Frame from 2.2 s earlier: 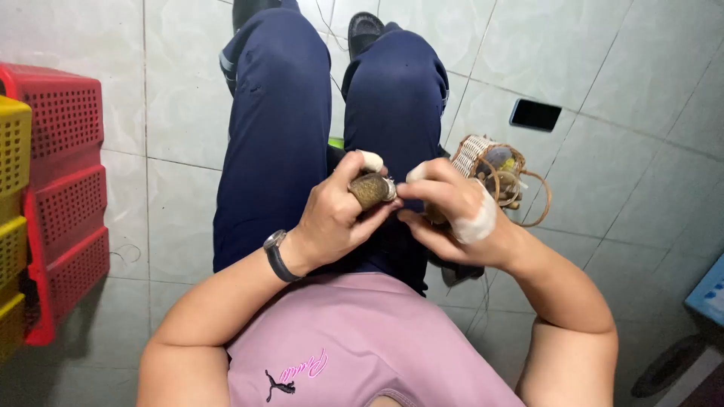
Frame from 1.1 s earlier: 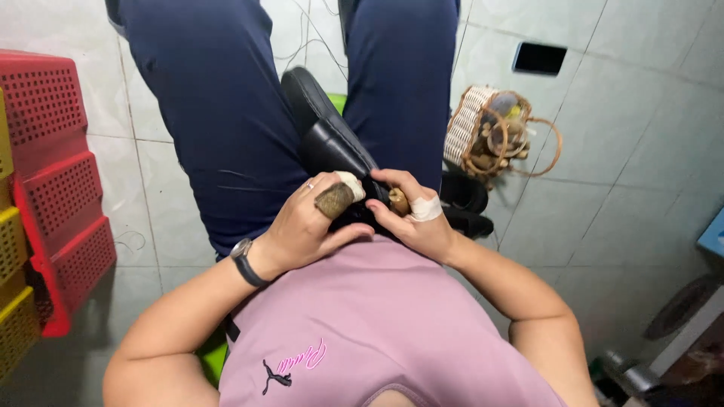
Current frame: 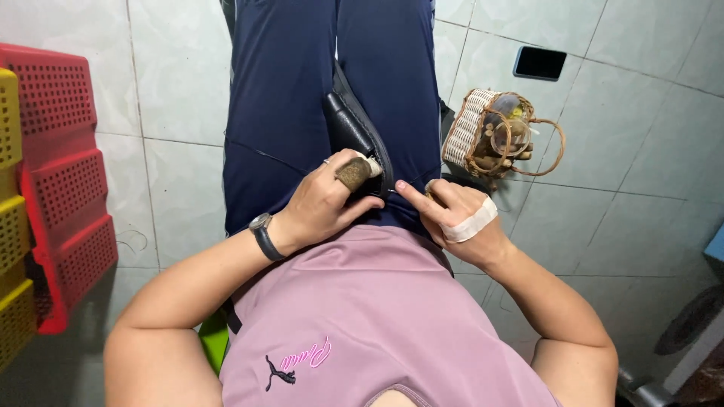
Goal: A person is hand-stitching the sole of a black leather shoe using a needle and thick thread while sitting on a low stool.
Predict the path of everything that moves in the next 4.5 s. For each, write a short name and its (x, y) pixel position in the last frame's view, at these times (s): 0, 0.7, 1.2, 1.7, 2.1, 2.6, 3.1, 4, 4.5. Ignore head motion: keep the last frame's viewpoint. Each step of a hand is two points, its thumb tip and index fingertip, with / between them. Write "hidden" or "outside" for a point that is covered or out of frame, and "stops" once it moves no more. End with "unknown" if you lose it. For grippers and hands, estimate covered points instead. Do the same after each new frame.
wooden-handled stitching awl: (430, 192) (426, 194) (427, 203) (412, 189) (410, 193) (393, 195) hidden hidden (428, 201)
thick black thread: (271, 157) (266, 158) (263, 159) (264, 158) (264, 163) (264, 171) (413, 197) (412, 184) (387, 192)
left hand: (386, 198)/(374, 173) (374, 194)/(364, 191) (380, 195)/(372, 175) (385, 195)/(377, 167) (374, 195)/(369, 189) (366, 184)/(367, 180) (390, 200)/(391, 190) (337, 187)/(318, 177) (358, 193)/(344, 186)
right hand: (424, 205)/(400, 186) (419, 206)/(394, 187) (425, 209)/(395, 186) (409, 197)/(385, 176) (403, 199)/(397, 177) (390, 198)/(383, 179) (468, 241)/(434, 200) (455, 228)/(457, 234) (396, 219)/(405, 167)

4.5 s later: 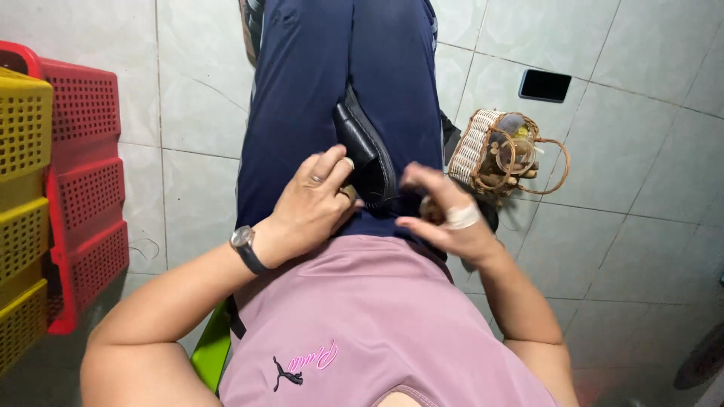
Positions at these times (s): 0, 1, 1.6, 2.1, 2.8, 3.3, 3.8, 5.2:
black leather sandal: (364, 147) (364, 147) (356, 132) (359, 130) (351, 137) (360, 139) (361, 131) (361, 143)
wooden-handled stitching awl: (430, 208) (450, 194) (429, 185) (432, 196) (398, 193) (392, 189) (442, 196) (611, 162)
thick black thread: (390, 199) (318, 170) (275, 141) (277, 141) (281, 171) (275, 188) (411, 186) (421, 185)
left hand: (363, 199)/(349, 192) (283, 117)/(271, 115) (379, 194)/(364, 178) (387, 190)/(371, 176) (371, 205)/(354, 203) (371, 203)/(370, 175) (395, 197)/(391, 169) (271, 141)/(280, 130)
right hand: (399, 225)/(407, 175) (431, 205)/(420, 194) (424, 194)/(394, 180) (437, 207)/(402, 184) (398, 202)/(391, 184) (401, 202)/(389, 184) (435, 209)/(429, 166) (617, 164)/(601, 192)

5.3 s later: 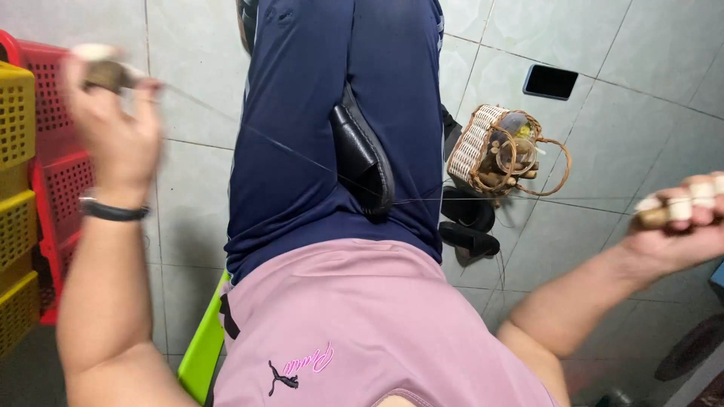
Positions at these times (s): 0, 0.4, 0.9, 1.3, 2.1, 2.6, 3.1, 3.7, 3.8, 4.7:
black leather sandal: (362, 153) (362, 153) (360, 145) (361, 141) (360, 138) (362, 136) (357, 136) (360, 143) (364, 144) (359, 140)
wooden-handled stitching awl: (662, 215) (434, 210) (430, 214) (429, 219) (431, 190) (434, 195) (412, 192) (394, 197) (393, 193) (428, 199)
thick black thread: (413, 200) (380, 198) (373, 203) (251, 192) (283, 155) (278, 148) (271, 149) (272, 150) (275, 154) (273, 161)
left hand: (152, 77)/(126, 59) (363, 208)/(343, 200) (375, 212)/(357, 198) (399, 217)/(386, 191) (374, 200)/(365, 183) (387, 197)/(372, 182) (383, 198)/(368, 180) (367, 195)/(370, 181) (373, 200)/(372, 181) (401, 214)/(384, 187)
right hand: outside/(720, 215) (402, 222)/(409, 169) (406, 211)/(396, 207) (402, 212)/(393, 204) (427, 199)/(400, 185) (437, 204)/(403, 185) (409, 203)/(392, 186) (398, 201)/(388, 188) (401, 198)/(388, 184) (435, 184)/(419, 173)

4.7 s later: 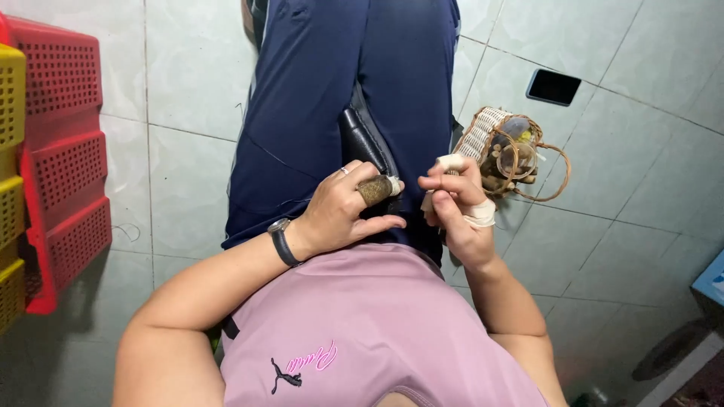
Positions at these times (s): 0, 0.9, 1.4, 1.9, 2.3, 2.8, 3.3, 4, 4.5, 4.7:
black leather sandal: (365, 144) (371, 153) (368, 154) (353, 134) (348, 129) (343, 123) (338, 126) (325, 140) (346, 143) (347, 143)
wooden-handled stitching awl: (433, 207) (419, 228) (412, 238) (370, 210) (351, 194) (360, 199) (355, 193) (381, 208) (368, 203) (373, 204)
thick black thread: (277, 162) (446, 236) (321, 182) (357, 191) hidden hidden hidden hidden (336, 198) (195, 207)
left hand: (405, 222)/(390, 193) (403, 230)/(397, 220) unknown

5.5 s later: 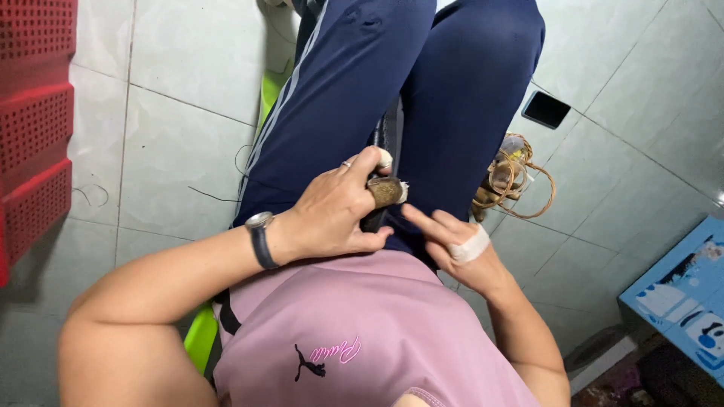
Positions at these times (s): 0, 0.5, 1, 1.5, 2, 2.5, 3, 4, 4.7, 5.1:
black leather sandal: (388, 153) (388, 154) (397, 163) (399, 165) (387, 161) (390, 161) (395, 159) stops
wooden-handled stitching awl: (430, 226) (430, 229) (665, 294) (427, 210) (427, 195) (437, 194) (442, 231) (441, 251) (430, 249) (467, 268)
thick black thread: (221, 198) (230, 195) (452, 243) (382, 253) (335, 196) (316, 174) (316, 175) (335, 183) (335, 183) (440, 255)
left hand: (391, 236)/(378, 202) (388, 234)/(391, 190) (407, 252)/(410, 181) (372, 270)/(381, 282) (199, 124)/(170, 119) (417, 262)/(403, 193) (422, 249)/(414, 207) (424, 251)/(419, 220) (406, 252)/(413, 203) (405, 251)/(413, 203)
right hand: (429, 238)/(407, 206) (445, 208)/(416, 204) (696, 291)/(687, 306) (410, 210)/(407, 179) (407, 199)/(402, 169) (427, 201)/(420, 168) (422, 231)/(419, 216) (420, 250)/(414, 237) (407, 255)/(399, 240) (443, 282)/(436, 272)

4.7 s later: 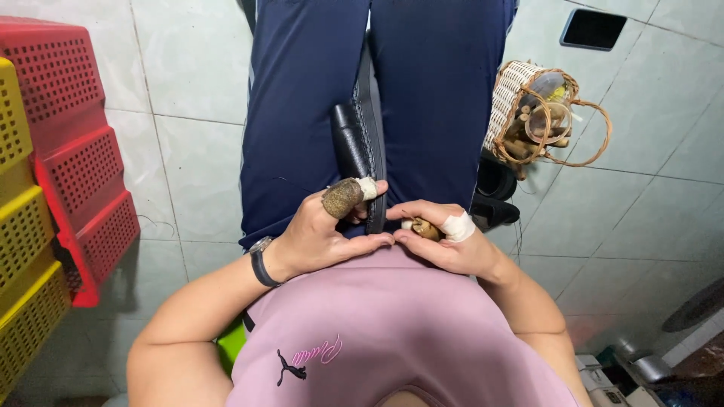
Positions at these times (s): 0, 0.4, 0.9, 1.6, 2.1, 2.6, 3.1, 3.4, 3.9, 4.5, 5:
black leather sandal: (361, 141) (362, 143) (359, 141) (347, 135) (343, 135) (340, 130) (328, 143) (324, 149) (324, 156) (326, 154) (313, 154)
wooden-handled stitching awl: (424, 228) (463, 245) (456, 231) (439, 216) (368, 213) (379, 211) (360, 216) (367, 219) (386, 215) (377, 211) (368, 206)
thick black thread: (283, 180) (406, 239) (399, 227) (378, 212) (215, 194) (215, 194) hidden hidden hidden (228, 221) (207, 223)
left hand: (392, 236)/(387, 183) (392, 235)/(388, 183) (389, 235)/(385, 182) (347, 230)/(334, 171) (330, 230)/(321, 179) (329, 235)/(322, 182) (343, 247)/(335, 185) (343, 251)/(335, 192) (353, 264)/(338, 201) (349, 238)/(332, 205) (328, 246)/(316, 205)
right hand: (398, 239)/(389, 223) (435, 264)/(429, 254) (433, 248)/(428, 242) (430, 226)/(420, 199) (363, 230)/(337, 210) (371, 227)/(345, 208) (364, 219)/(338, 201) (363, 219)/(348, 203) (377, 226)/(385, 203) (371, 227)/(362, 212) (365, 219)/(348, 210)

